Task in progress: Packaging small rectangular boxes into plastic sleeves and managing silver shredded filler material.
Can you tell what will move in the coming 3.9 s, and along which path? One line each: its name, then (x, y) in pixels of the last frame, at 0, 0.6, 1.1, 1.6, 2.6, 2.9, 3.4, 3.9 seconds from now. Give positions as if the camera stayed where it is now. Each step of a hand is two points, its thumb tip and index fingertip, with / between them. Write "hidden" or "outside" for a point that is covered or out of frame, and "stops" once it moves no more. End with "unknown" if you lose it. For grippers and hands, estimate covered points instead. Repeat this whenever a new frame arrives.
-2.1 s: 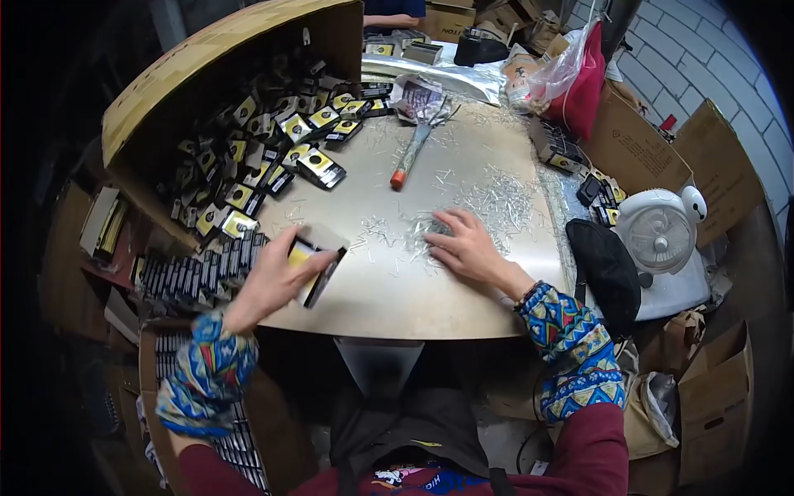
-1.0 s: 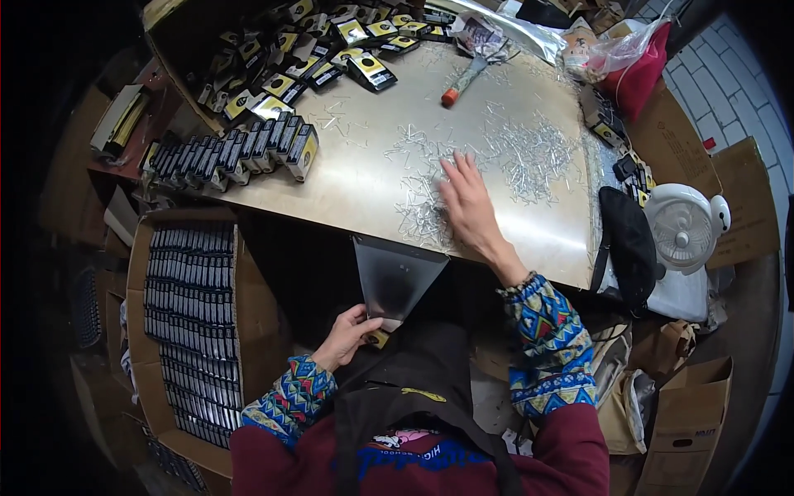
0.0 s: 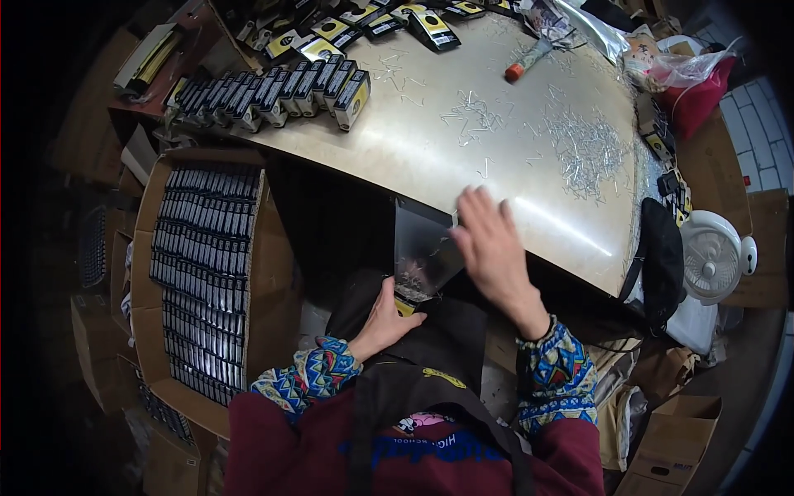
small black and yellow box: (406, 305) (403, 295) (408, 285) (414, 254) (438, 237) (440, 242) (427, 233) (430, 245)
bunch of silver paper clips: (413, 283) (411, 283) (409, 283) (413, 249) (444, 227) hidden hidden hidden
left hand: (422, 314)/(399, 276) (420, 307)/(399, 277) (426, 292)/(405, 241) (442, 274)/(416, 220) (448, 258)/(426, 208) (455, 257)/(430, 206) (448, 253)/(416, 207) (443, 255)/(422, 222)
right hand: (454, 235)/(458, 201) (417, 313)/(402, 296) (455, 260)/(451, 245) (454, 251)/(449, 241) (465, 248)/(467, 225) (452, 251)/(455, 224) (441, 252)/(441, 230) (440, 246)/(444, 231)

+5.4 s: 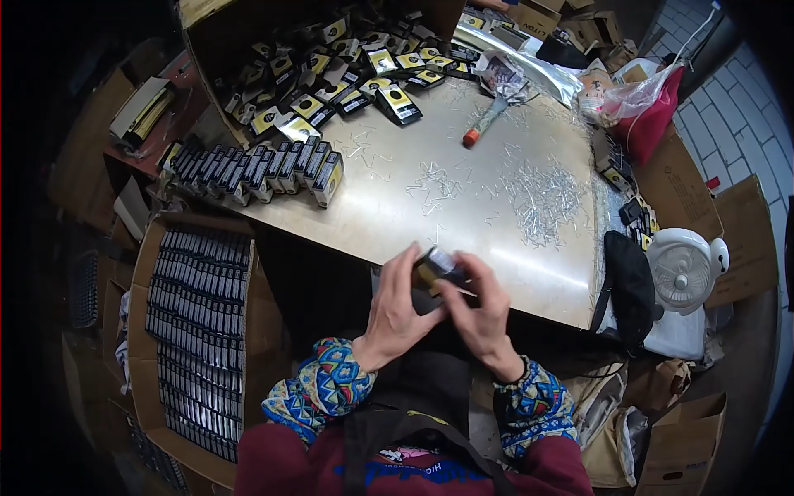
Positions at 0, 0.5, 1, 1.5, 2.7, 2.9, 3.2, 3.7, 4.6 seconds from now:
small black and yellow box: (439, 272) (419, 294) (447, 290) (420, 305) (420, 298) (422, 297) (421, 301) (438, 290) (370, 184)
left hand: (430, 295)/(412, 255) (423, 312)/(412, 274) (438, 332)/(416, 260) (425, 321)/(411, 280) (430, 305)/(414, 280) (433, 304)/(416, 278) (435, 308)/(417, 281) (445, 300)/(427, 258) (365, 198)/(363, 170)
right hand: (451, 276)/(468, 248) (444, 280)/(437, 275) (477, 275)/(471, 264) (434, 302)/(429, 294) (432, 311)/(434, 295) (430, 304)/(432, 285) (435, 302)/(434, 287) (461, 284)/(459, 262) (434, 207)/(439, 184)

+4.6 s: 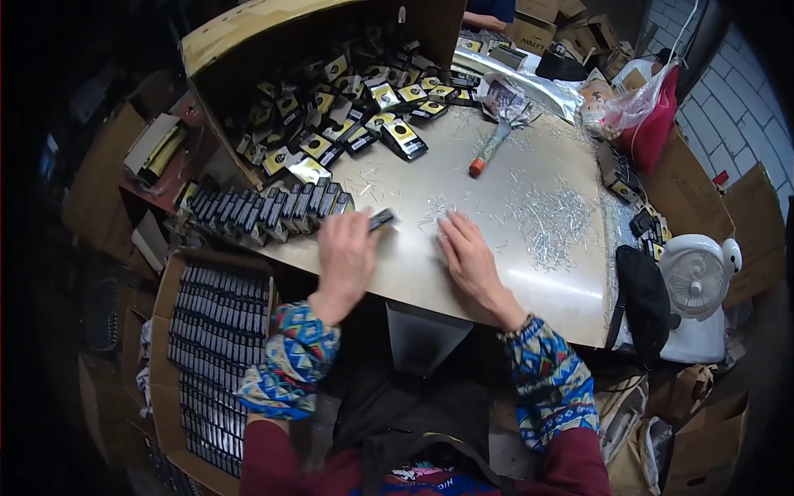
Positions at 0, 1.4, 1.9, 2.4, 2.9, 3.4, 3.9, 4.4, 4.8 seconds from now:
small black and yellow box: (378, 222) (356, 208) stops
small black and yellow box: (403, 139) (337, 341) (405, 393) (402, 383) (385, 390) (420, 342) (408, 331) (422, 342) (420, 337)
bunch of silver paper clips: (439, 215) (435, 255) (407, 350) (399, 373) (381, 390) (424, 330) (410, 317) hidden hidden
left hand: (375, 236)/(371, 209) (331, 324)/(338, 319) (402, 380)/(404, 368) (416, 394)/(395, 366) (402, 396)/(380, 364) (424, 366)/(400, 319) (426, 351)/(396, 312) (435, 360)/(410, 308) (430, 354)/(408, 311)
right hand: (443, 239)/(445, 216) (447, 240)/(450, 214) (427, 340)/(421, 313) (418, 382)/(408, 366) (421, 376)/(413, 363) (446, 331)/(446, 323) (437, 338)/(442, 312) (443, 336)/(445, 316) (439, 338)/(441, 318)

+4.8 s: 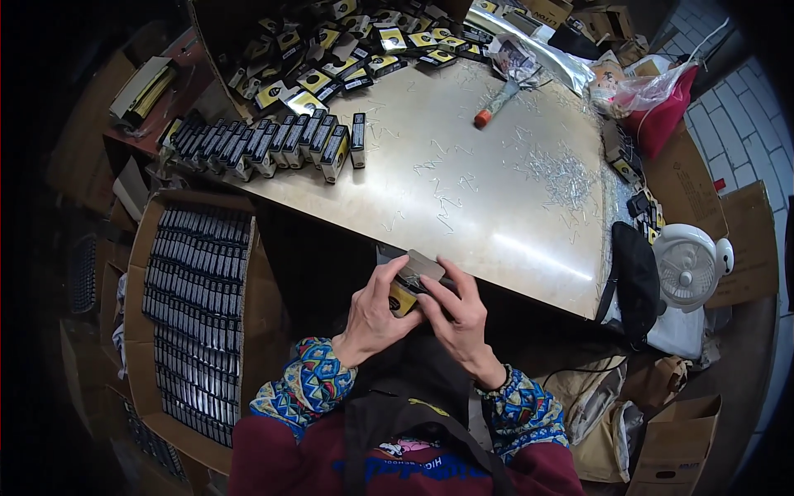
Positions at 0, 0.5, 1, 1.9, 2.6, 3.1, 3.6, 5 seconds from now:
small black and yellow box: (411, 288) (408, 290) (407, 289) (444, 254) (369, 149) (366, 155) stops
small black and yellow box: (304, 103) (304, 103) (304, 103) (304, 103) (304, 103) (326, 106) (307, 69) (390, 346)
pile of silver paper clips: (562, 179) (562, 179) (562, 179) (562, 179) (562, 179) (555, 182) (538, 185) (509, 166)
left hand: (420, 307)/(401, 257) (416, 300)/(399, 263) (423, 295)/(402, 266) (436, 284)/(419, 237) (374, 168)/(353, 134) (339, 105)/(309, 83) (304, 65)/(298, 68) (388, 336)/(389, 328)
right hand: (432, 290)/(436, 268) (420, 291)/(418, 278) (420, 292)/(420, 280) (482, 260)/(480, 238) (386, 121)/(374, 132) (513, 187)/(520, 174) (519, 200)/(526, 185) (419, 235)/(425, 204)

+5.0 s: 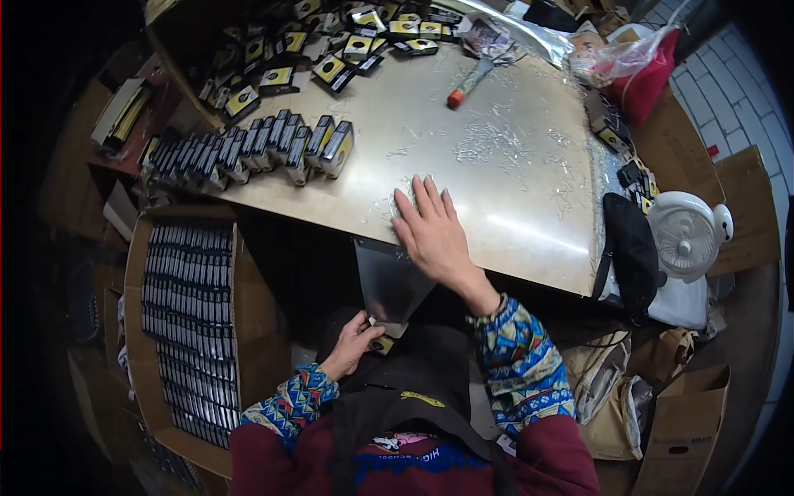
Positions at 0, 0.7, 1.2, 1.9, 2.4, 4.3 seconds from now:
small black and yellow box: (383, 339) (376, 327) (367, 340) (377, 287) (400, 265) (407, 251)
left hand: (381, 328)/(381, 319) (392, 344)/(373, 314) (385, 349)/(364, 306) (396, 303)/(369, 248) (406, 298)/(377, 236) (419, 273)/(388, 220)
right hand: (399, 222)/(402, 190) (393, 335)/(379, 318) (399, 316)/(387, 302) (405, 293)/(408, 286) (428, 257)/(428, 250) (425, 265)/(429, 240)

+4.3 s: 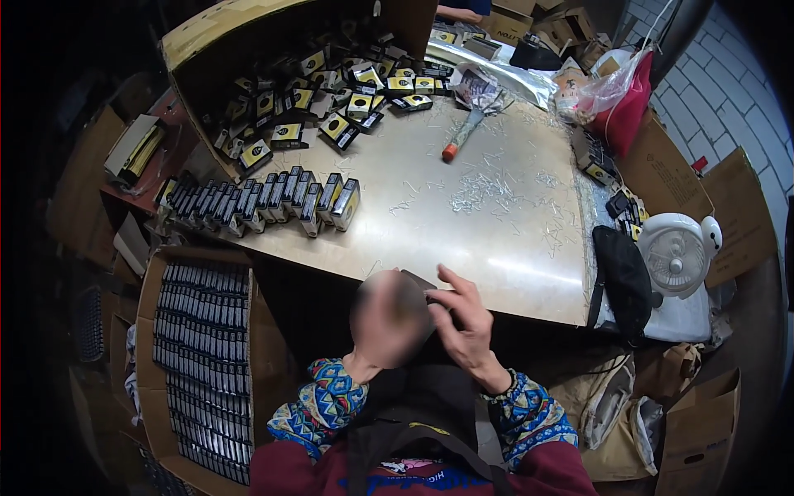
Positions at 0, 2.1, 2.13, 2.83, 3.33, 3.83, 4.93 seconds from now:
left hand: (422, 317)/(394, 271) (430, 327)/(405, 281) (430, 328)/(405, 281) (424, 330)/(408, 285) stops
right hand: (427, 310)/(430, 288) (437, 313)/(438, 301) (437, 312)/(439, 301) (435, 304)/(438, 300) (429, 310)/(422, 298) stops

